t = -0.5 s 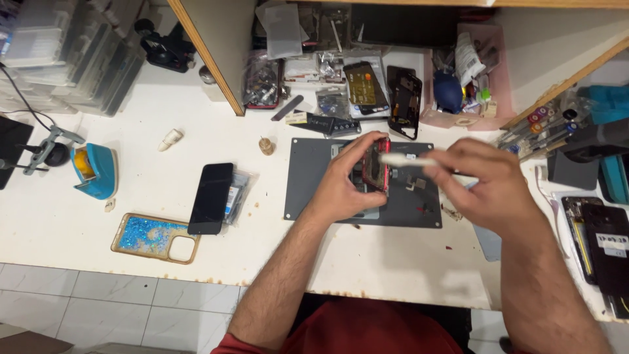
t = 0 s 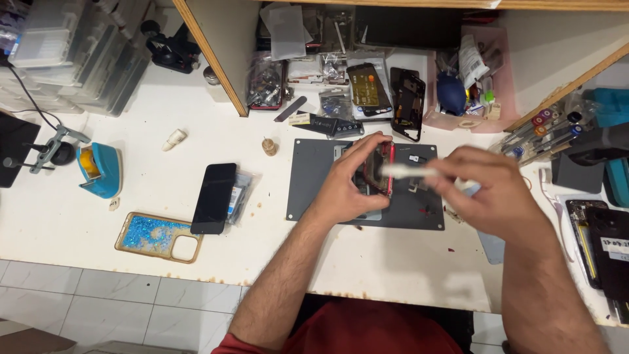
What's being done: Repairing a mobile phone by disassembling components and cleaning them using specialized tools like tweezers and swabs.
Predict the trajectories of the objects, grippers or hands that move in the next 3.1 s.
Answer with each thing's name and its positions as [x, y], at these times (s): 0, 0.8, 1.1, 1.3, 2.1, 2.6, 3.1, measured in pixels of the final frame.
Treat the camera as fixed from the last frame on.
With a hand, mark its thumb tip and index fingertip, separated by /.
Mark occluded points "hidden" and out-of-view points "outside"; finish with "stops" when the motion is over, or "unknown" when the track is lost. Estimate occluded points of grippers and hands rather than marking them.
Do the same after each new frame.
white cleaning toothbrush: [429, 173] [435, 160] [426, 185] [436, 161] [449, 142] [447, 143] [441, 154]
right hand: [430, 174]/[425, 161] [433, 168]/[429, 156] [427, 188]/[421, 180] [434, 165]/[430, 158] [442, 148]/[435, 139] [442, 153]/[435, 142] [438, 156]/[433, 146]

